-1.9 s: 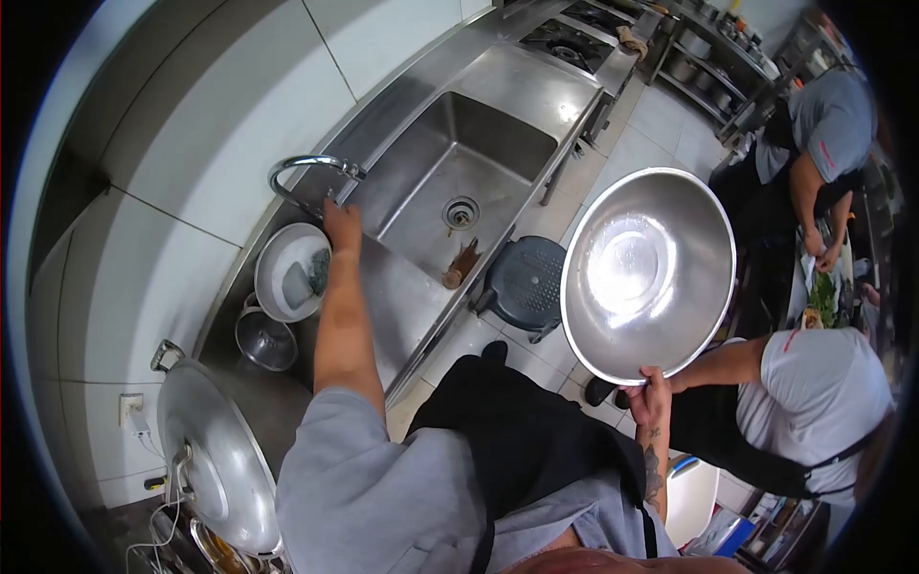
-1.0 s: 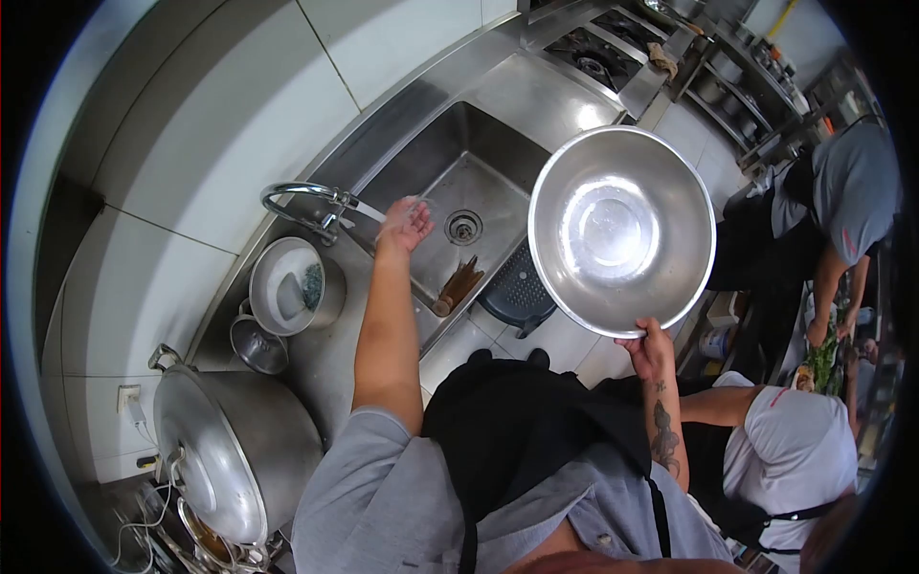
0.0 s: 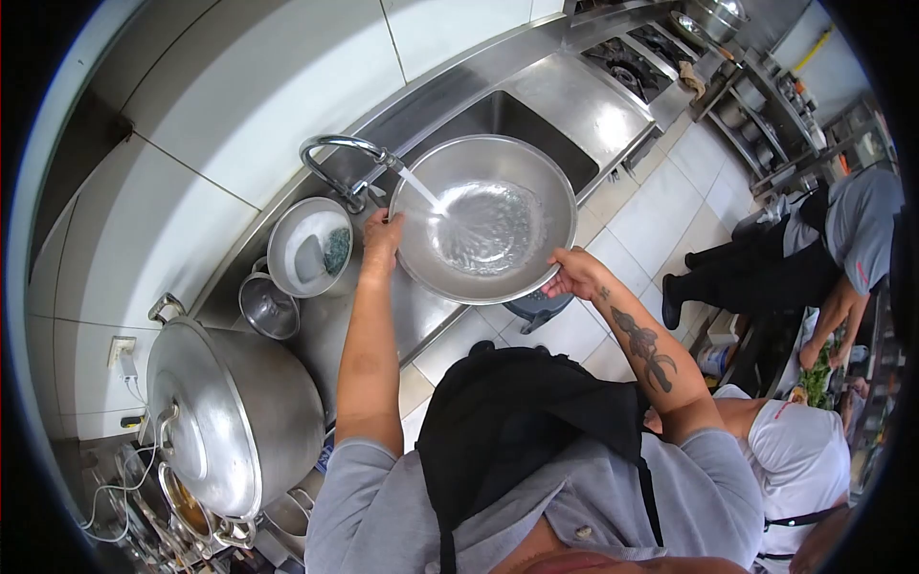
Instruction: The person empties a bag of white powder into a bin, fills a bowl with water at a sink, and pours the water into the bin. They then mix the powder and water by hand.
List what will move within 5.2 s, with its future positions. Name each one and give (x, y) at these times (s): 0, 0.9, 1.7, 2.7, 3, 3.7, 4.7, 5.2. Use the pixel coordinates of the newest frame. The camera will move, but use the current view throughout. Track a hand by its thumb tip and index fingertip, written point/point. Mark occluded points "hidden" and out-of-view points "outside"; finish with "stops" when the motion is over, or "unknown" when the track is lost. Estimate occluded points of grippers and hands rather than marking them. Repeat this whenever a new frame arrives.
large stainless steel bowl: (482, 220) (480, 225) (472, 210) (472, 244) (469, 244) (471, 244) (468, 246) (463, 244)
left hand: (406, 211)/(398, 212) (392, 232)/(381, 223) (380, 214)/(373, 216) (385, 257)/(379, 258) (383, 258)/(376, 258) (384, 255)/(378, 255) (380, 259)/(371, 256) (379, 264)/(369, 258)
right hand: (550, 256)/(543, 263) (565, 224)/(574, 207) (561, 201)/(555, 196) (558, 230)/(558, 218) (555, 231)/(558, 217) (556, 240)/(552, 234) (551, 243)/(547, 227) (550, 242)/(545, 227)

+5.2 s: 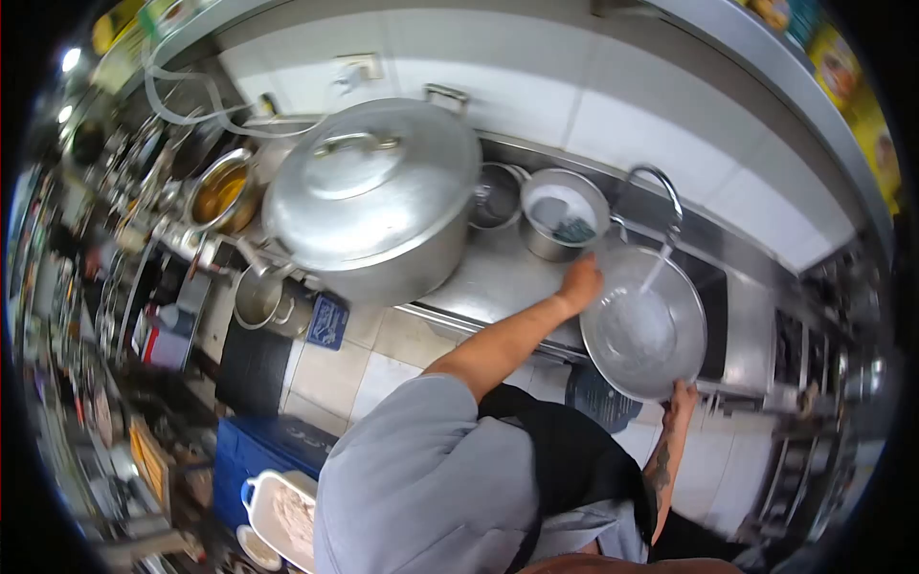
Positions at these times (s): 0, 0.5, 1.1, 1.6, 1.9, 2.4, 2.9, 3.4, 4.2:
right hand: (677, 380)/(681, 370) (680, 381)/(683, 371) (682, 383)/(684, 373) (683, 382)/(683, 374) (683, 382)/(684, 376) (705, 365)/(707, 362) stops

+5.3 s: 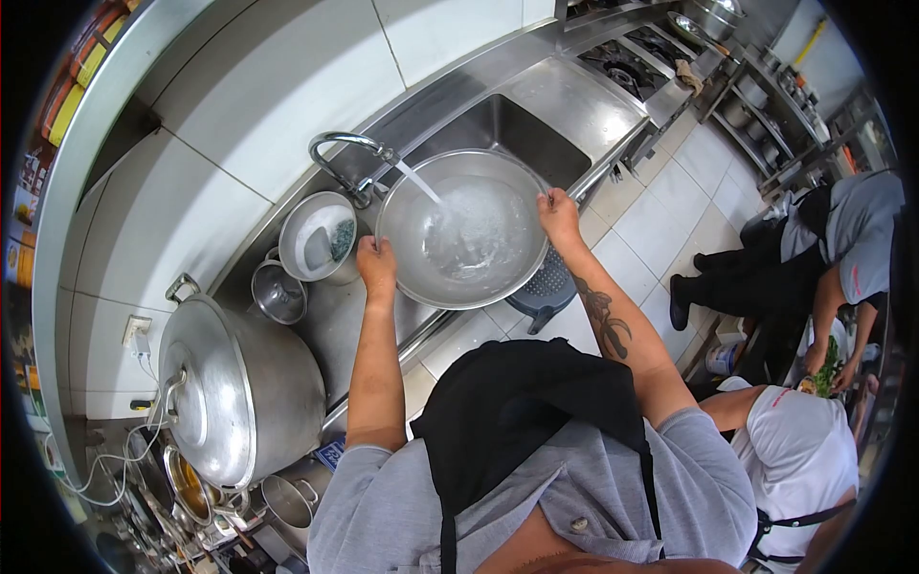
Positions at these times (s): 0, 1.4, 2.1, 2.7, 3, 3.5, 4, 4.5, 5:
left hand: (384, 238)/(380, 242) (385, 239)/(380, 242) (384, 239)/(380, 242) (385, 239)/(380, 242) (385, 239)/(380, 242) (384, 238)/(380, 241) (385, 237)/(380, 239) (386, 241)/(382, 243) (385, 193)/(376, 194)
right hand: (540, 194)/(547, 196) (540, 200)/(550, 202) (539, 201)/(551, 209) (539, 202)/(550, 206) (539, 203)/(549, 207) (541, 204)/(550, 205) (542, 204)/(552, 211) (546, 212)/(553, 215) (552, 221)/(557, 223)

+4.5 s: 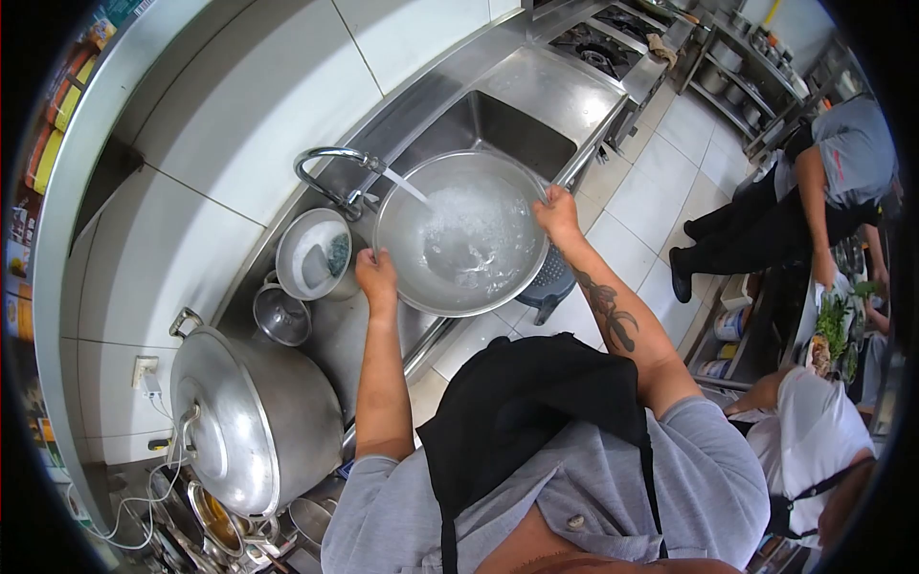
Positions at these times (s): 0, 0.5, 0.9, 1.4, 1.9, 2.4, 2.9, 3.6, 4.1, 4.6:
large stainless steel bowl: (464, 232) (468, 238) (468, 238) (470, 238) (476, 237) (487, 223) (490, 219) (570, 314) (605, 495) outside
left hand: (382, 250)/(378, 253) (375, 203)/(367, 205) (363, 172)/(365, 176) (388, 205)/(371, 195) (392, 231)/(395, 234) (408, 220)/(411, 219) (410, 195)/(405, 206) (496, 226)/(480, 239) (625, 402)/(609, 401) (621, 554)/(609, 550)
right hand: (538, 201)/(545, 203) (544, 209)/(549, 211) (543, 209)/(549, 209) (543, 209)/(548, 210) (551, 198)/(560, 202) (562, 174)/(573, 177) (578, 197)/(582, 197) (662, 347)/(649, 357) (623, 551)/(611, 551) outside

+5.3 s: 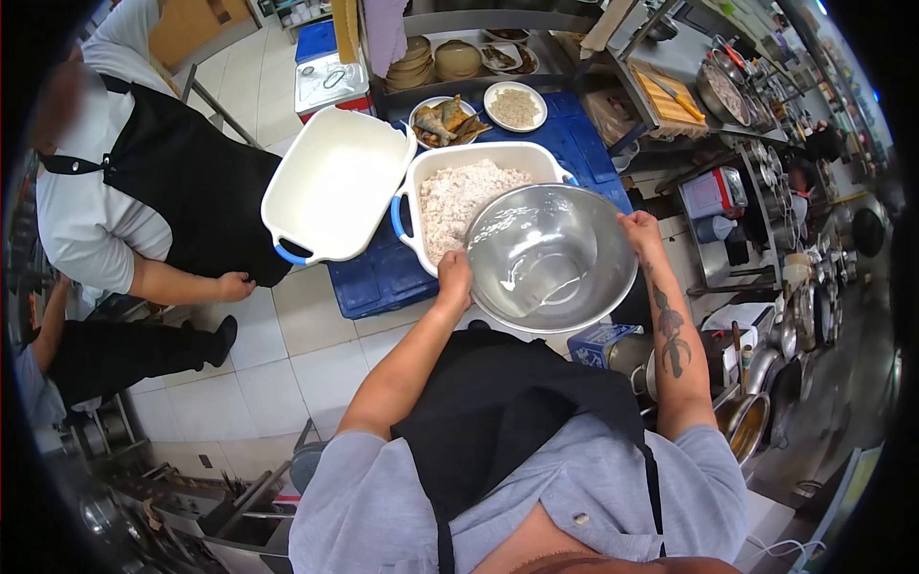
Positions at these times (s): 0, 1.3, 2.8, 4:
large stainless steel bowl: (550, 258) (582, 236) (293, 519) (557, 183)
left hand: (461, 248)/(471, 254) (508, 248)/(515, 250) (312, 573)/(297, 570) (519, 249)/(516, 240)
right hand: (619, 213)/(625, 226) (637, 176)/(644, 181) (256, 449)/(258, 441) (593, 133)/(603, 134)

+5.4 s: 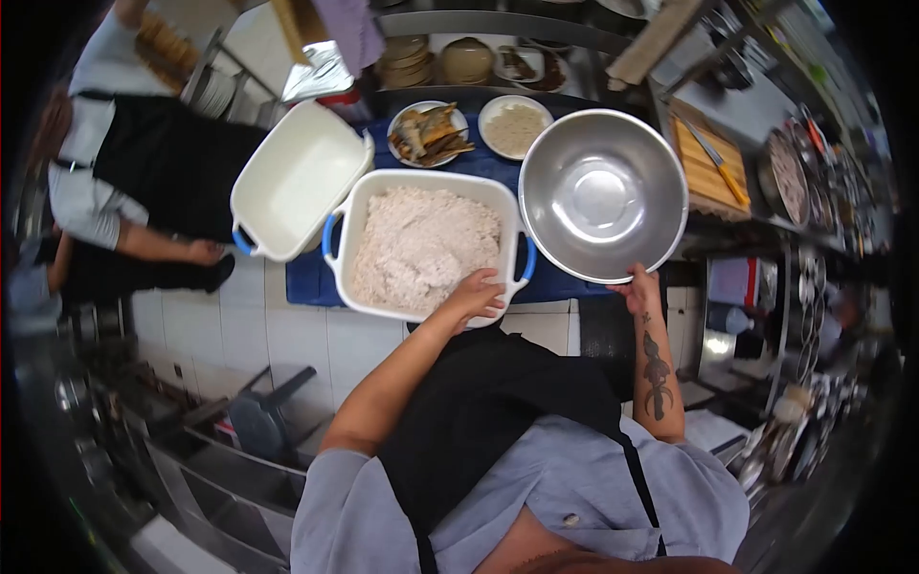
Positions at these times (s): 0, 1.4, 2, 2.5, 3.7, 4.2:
large stainless steel bowl: (603, 197) (582, 192) hidden hidden hidden hidden
left hand: (503, 286)/(496, 273) (356, 457)/(355, 455) (238, 531)/(243, 529) (264, 573)/outside (242, 546)/(245, 542) (277, 565)/(275, 560)
right hand: (628, 266)/(622, 261) (578, 238)/(575, 236) (328, 299)/(332, 295) (210, 430)/(210, 431) (247, 543)/(253, 546) (243, 554)/(244, 552)

